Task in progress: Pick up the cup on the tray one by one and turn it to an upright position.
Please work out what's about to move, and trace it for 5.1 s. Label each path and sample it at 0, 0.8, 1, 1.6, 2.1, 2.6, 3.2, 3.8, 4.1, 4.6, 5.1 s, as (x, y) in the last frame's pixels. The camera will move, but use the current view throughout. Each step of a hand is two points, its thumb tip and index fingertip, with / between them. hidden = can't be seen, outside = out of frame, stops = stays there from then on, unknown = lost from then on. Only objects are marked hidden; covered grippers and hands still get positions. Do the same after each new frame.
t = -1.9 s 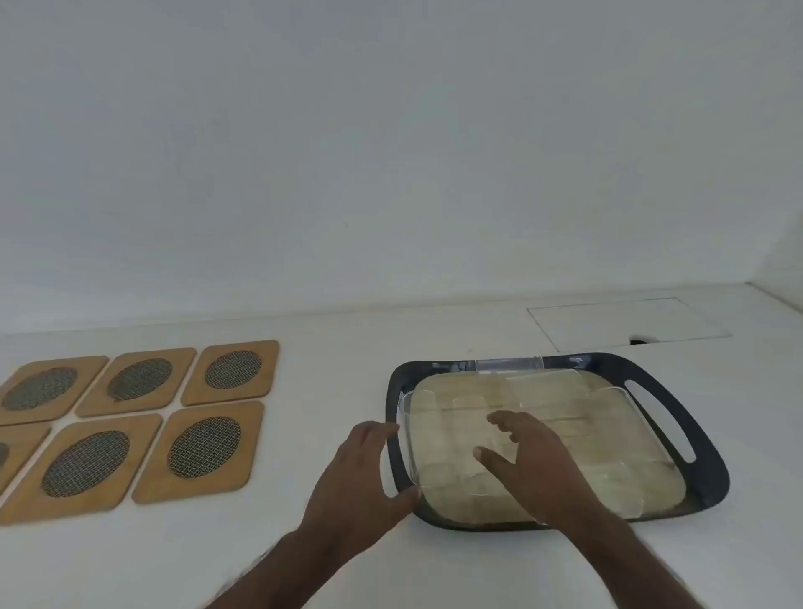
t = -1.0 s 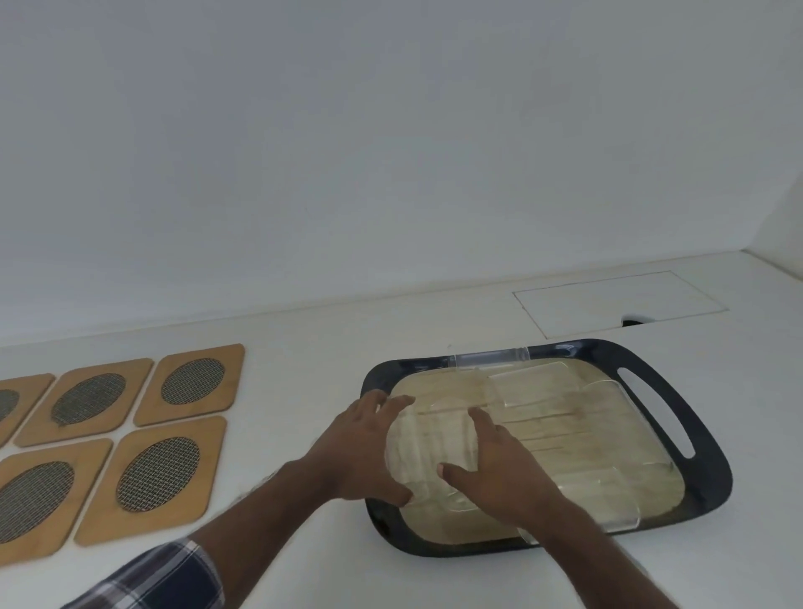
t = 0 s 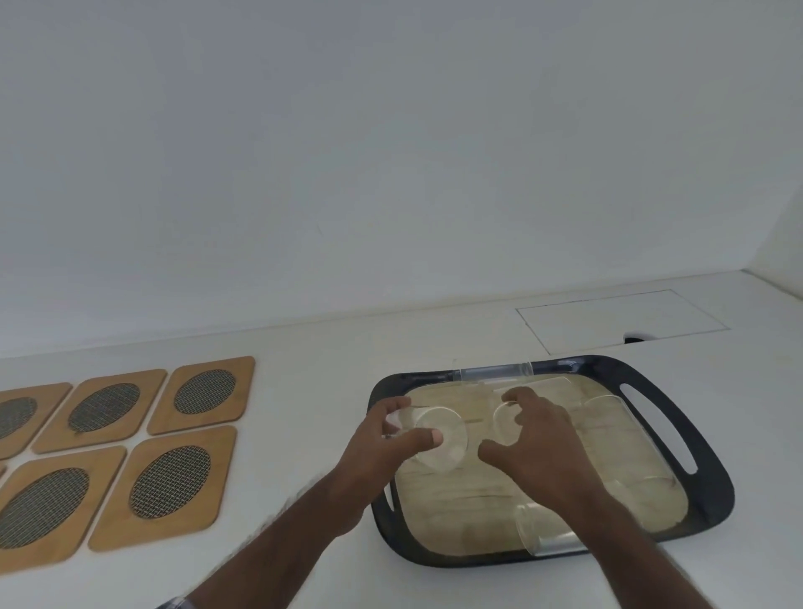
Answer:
clear drinking glass: (427, 436) (437, 443) (438, 437) (429, 427) (414, 414) (420, 398) stops
clear drinking glass: (511, 421) (481, 439) (479, 437) (474, 429) (502, 430) (458, 434) (438, 445) stops
clear drinking glass: (552, 527) (552, 527) (552, 527) (552, 527) (552, 527) (552, 527) (552, 527) (552, 527) (580, 559) (571, 537) (531, 548)
left hand: (438, 439)/(417, 402) (452, 426)/(441, 435) (460, 444)/(449, 420) (451, 470)/(436, 405) (431, 452)/(416, 395) (435, 437)/(426, 383) (408, 445)/(397, 380) (395, 495)/(390, 461) (427, 527)/(431, 510) (471, 553)/(459, 511) (546, 557)/(505, 475)
right hand: (480, 446)/(499, 395) (447, 465)/(451, 392) (441, 458)/(447, 390) (424, 456)/(436, 385) (491, 461)/(485, 389) (442, 464)/(449, 381) (417, 471)/(449, 386) (540, 492)/(534, 429) (570, 542)/(535, 466) (548, 542)/(531, 458) (494, 556)/(503, 472)

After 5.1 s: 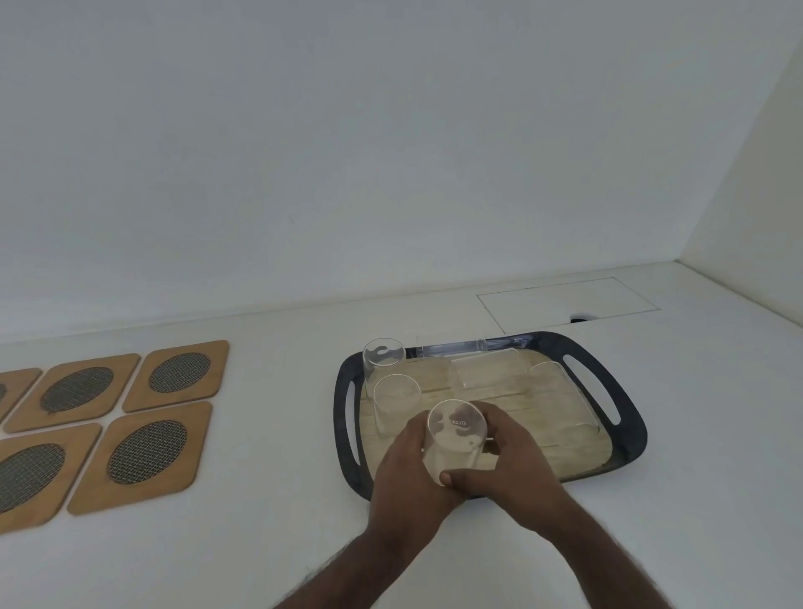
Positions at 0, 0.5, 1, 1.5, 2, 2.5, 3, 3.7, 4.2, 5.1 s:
clear drinking glass: (454, 439) (448, 446) (454, 442) (460, 436) (467, 430) (469, 429) (470, 431) (475, 421) stops
clear drinking glass: (560, 394) (557, 388) (560, 396) (587, 387) (582, 394) (576, 394) (564, 395) hidden hidden hidden
clear drinking glass: (488, 369) (488, 369) (488, 369) (488, 369) (488, 369) (488, 369) (488, 369) (488, 369) (468, 369) (468, 356)
left hand: (485, 483)/(453, 418) (469, 486)/(438, 421) (477, 485)/(443, 421) (481, 479)/(448, 415) (484, 469)/(447, 406) (484, 469)/(451, 405) (490, 480)/(453, 413) (422, 428)/(415, 414) (420, 408)/(409, 373) (419, 413)/(406, 374)
right hand: (442, 482)/(451, 417) (550, 396)/(574, 380) (548, 428)/(585, 396) (562, 389)/(587, 357) (560, 399)/(577, 375) (551, 399)/(590, 364) (536, 393)/(583, 359) (516, 339)/(538, 317) (477, 379)/(452, 349) (466, 383)/(458, 342)

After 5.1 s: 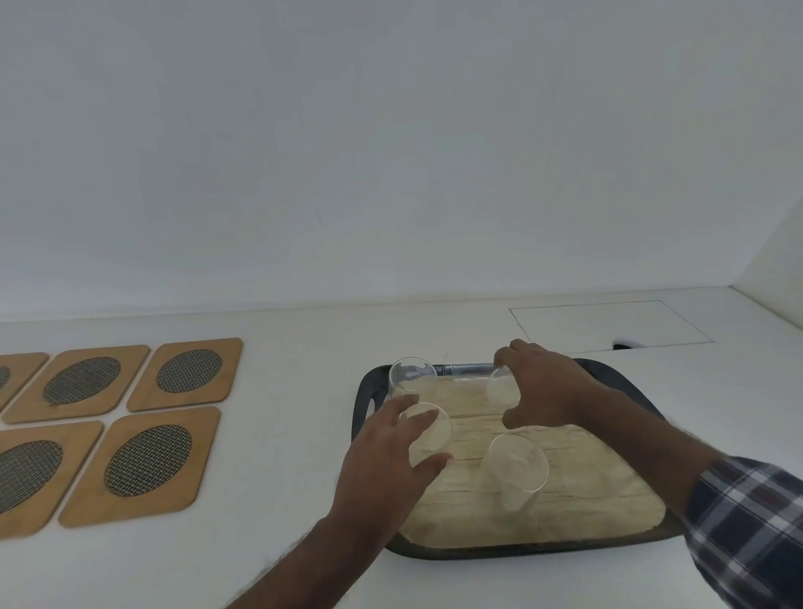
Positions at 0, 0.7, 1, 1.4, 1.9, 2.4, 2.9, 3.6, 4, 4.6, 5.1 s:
clear drinking glass: (427, 431) (427, 431) (427, 431) (427, 431) (427, 431) (427, 431) (427, 431) (427, 431) (427, 431) (417, 446) (414, 462)
clear drinking glass: (506, 387) (480, 397) (474, 399) stops
clear drinking glass: (468, 369) (468, 369) (468, 369) (468, 369) (481, 369) (507, 372) (527, 360) stops
left hand: (451, 454)/(438, 405) (447, 457)/(435, 408) (448, 460)/(435, 410) (447, 460)/(434, 410) (447, 459)/(433, 407) (446, 461)/(434, 409) (445, 461)/(433, 410) (445, 461)/(433, 409) (445, 462)/(433, 410) (442, 474)/(413, 413) (453, 505)/(400, 423)
right hand: (503, 419)/(495, 368) (474, 424)/(474, 373) (468, 430)/(467, 378) (509, 367)/(498, 339) (505, 402)/(499, 367) (519, 395)/(521, 352) (518, 382)/(526, 342) (506, 366)/(537, 325) (530, 352)/(556, 329) (477, 485)/(538, 426) (468, 507)/(512, 453)

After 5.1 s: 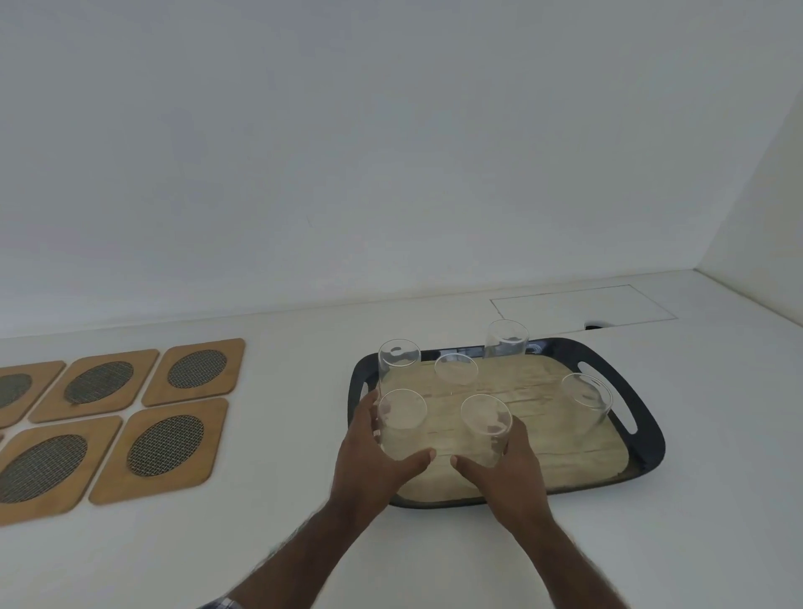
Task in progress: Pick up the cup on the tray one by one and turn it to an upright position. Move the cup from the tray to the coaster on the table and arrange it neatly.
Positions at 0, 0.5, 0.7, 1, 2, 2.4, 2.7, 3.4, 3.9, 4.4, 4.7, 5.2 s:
clear drinking glass: (401, 422) (403, 422) (404, 417) (380, 399) (64, 414) outside outside outside outside outside outside outside
clear drinking glass: (484, 428) (492, 421) (487, 418) (465, 404) (160, 377) (53, 395) (27, 399) (10, 407) outside outside outside outside
left hand: (437, 457)/(388, 390) (433, 456)/(396, 407) (435, 449)/(400, 410) (412, 433)/(379, 383) (90, 445)/(24, 398) outside outside outside outside outside outside outside
right hand: (452, 463)/(490, 416) (456, 450)/(491, 414) (454, 449)/(488, 405) (435, 438)/(468, 388) (119, 425)/(152, 365) (7, 440)/(43, 377) outside/(23, 384) outside outside outside outside outside/(5, 350)

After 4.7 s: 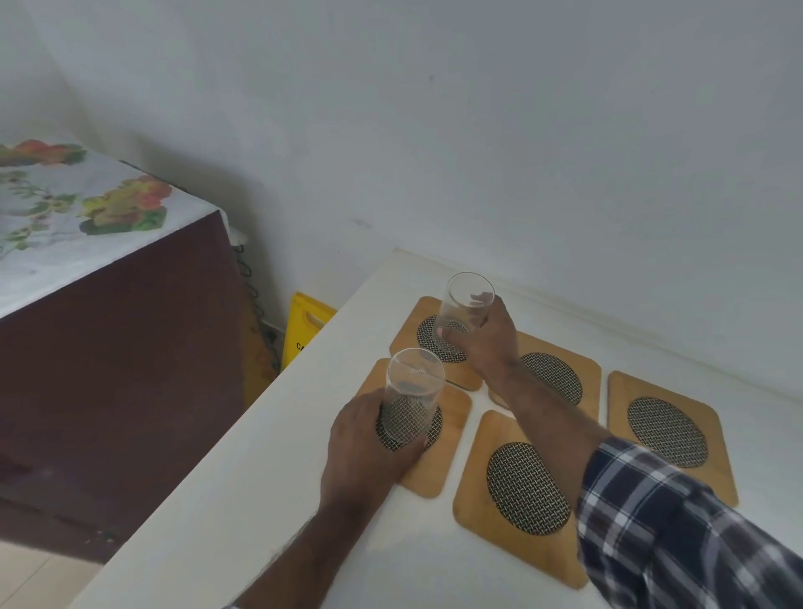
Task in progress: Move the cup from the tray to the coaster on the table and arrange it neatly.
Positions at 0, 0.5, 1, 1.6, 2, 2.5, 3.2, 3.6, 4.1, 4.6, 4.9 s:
left hand: (426, 437)/(391, 397) (433, 435)/(389, 380) (444, 458)/(398, 391) (539, 562)/(476, 484) outside outside outside outside outside outside outside
right hand: (434, 331)/(468, 299) (443, 339)/(484, 304) (542, 450)/(576, 403) outside outside outside outside outside outside outside outside

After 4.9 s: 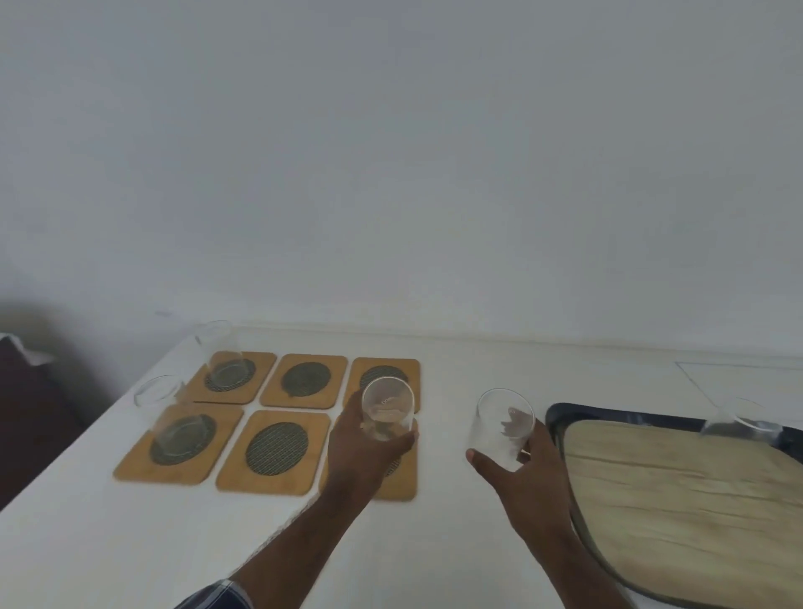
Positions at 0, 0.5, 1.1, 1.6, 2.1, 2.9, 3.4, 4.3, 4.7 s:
clear drinking glass: (386, 408) (279, 415) (269, 412) (272, 418) stops
clear drinking glass: (501, 427) (429, 424) (392, 419) (351, 389) (312, 355) (301, 352) stops
left hand: (418, 438)/(389, 395) (311, 437)/(283, 405) (297, 436)/(271, 401) (293, 447)/(271, 420) (292, 444)/(265, 416) (291, 445)/(261, 413) (290, 445)/(260, 410) (291, 451)/(243, 412) (327, 453)/(296, 431)
right hand: (469, 457)/(503, 415) (398, 454)/(429, 415) (364, 448)/(389, 408) (326, 420)/(347, 380) (288, 373)/(315, 347) (280, 369)/(305, 345) (281, 373)/(313, 343) (363, 423)/(397, 384) (449, 447)/(477, 415)

